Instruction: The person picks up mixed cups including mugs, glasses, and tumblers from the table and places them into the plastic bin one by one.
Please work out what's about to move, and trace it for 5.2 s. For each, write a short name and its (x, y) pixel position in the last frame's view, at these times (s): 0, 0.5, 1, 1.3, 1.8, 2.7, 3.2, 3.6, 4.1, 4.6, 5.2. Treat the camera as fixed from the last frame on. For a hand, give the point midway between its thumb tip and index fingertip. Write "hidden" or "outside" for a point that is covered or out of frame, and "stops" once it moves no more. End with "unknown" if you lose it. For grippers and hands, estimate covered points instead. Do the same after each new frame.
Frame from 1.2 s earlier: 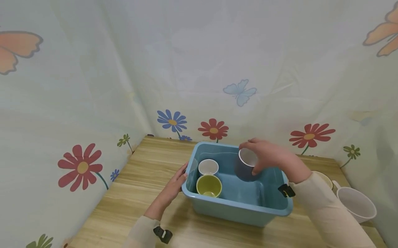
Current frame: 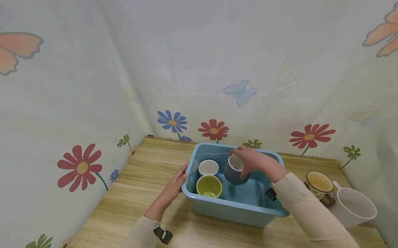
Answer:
dark blue-gray mug with white interior: (236, 169) (235, 170) (234, 172) (233, 174) (232, 175) (231, 178) stops
right hand: (229, 166) (227, 167) (225, 168) (225, 170) (224, 171) (223, 174) (222, 175) (222, 176) (223, 176) (223, 175) (224, 172)

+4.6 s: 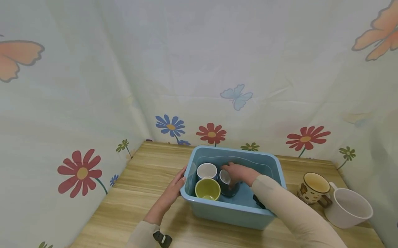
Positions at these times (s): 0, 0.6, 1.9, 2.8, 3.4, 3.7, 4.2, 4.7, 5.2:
right hand: (221, 177) (222, 174) (240, 164) (264, 168) (278, 168) (287, 169) (298, 171) (303, 174) (304, 178)

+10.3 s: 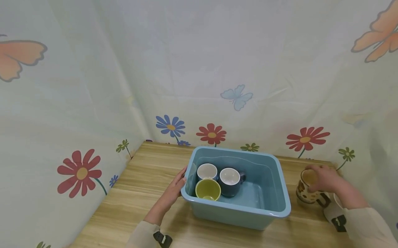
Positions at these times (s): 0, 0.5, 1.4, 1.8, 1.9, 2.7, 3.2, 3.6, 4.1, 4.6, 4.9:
cream patterned mug with brown handle: (309, 186) (309, 184) (315, 179) (315, 177) (315, 177) (315, 175) (314, 174) (314, 173) (309, 168) (300, 169) (295, 168)
right hand: (301, 177) (301, 176) (307, 171) (308, 170) (308, 169) (308, 167) (308, 166) (308, 165) (302, 162) (293, 162) (286, 162)

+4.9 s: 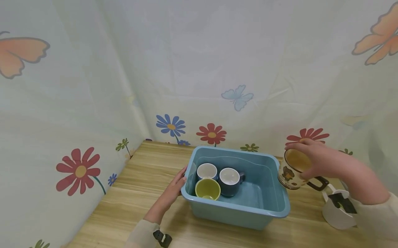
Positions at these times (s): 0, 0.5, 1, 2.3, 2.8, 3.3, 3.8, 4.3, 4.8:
cream patterned mug with brown handle: (295, 169) (281, 168) (268, 169) (242, 181) (240, 184) (237, 186) (236, 188) stops
right hand: (286, 162) (271, 162) (258, 164) (234, 177) (232, 180) (229, 182) (228, 184) (225, 187) (226, 188)

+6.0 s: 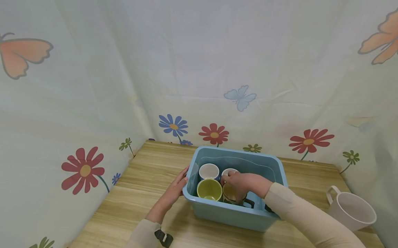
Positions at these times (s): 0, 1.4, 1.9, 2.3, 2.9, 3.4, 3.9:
right hand: (225, 193) (226, 195) (226, 196) (227, 196) (227, 195) (226, 184) (227, 175)

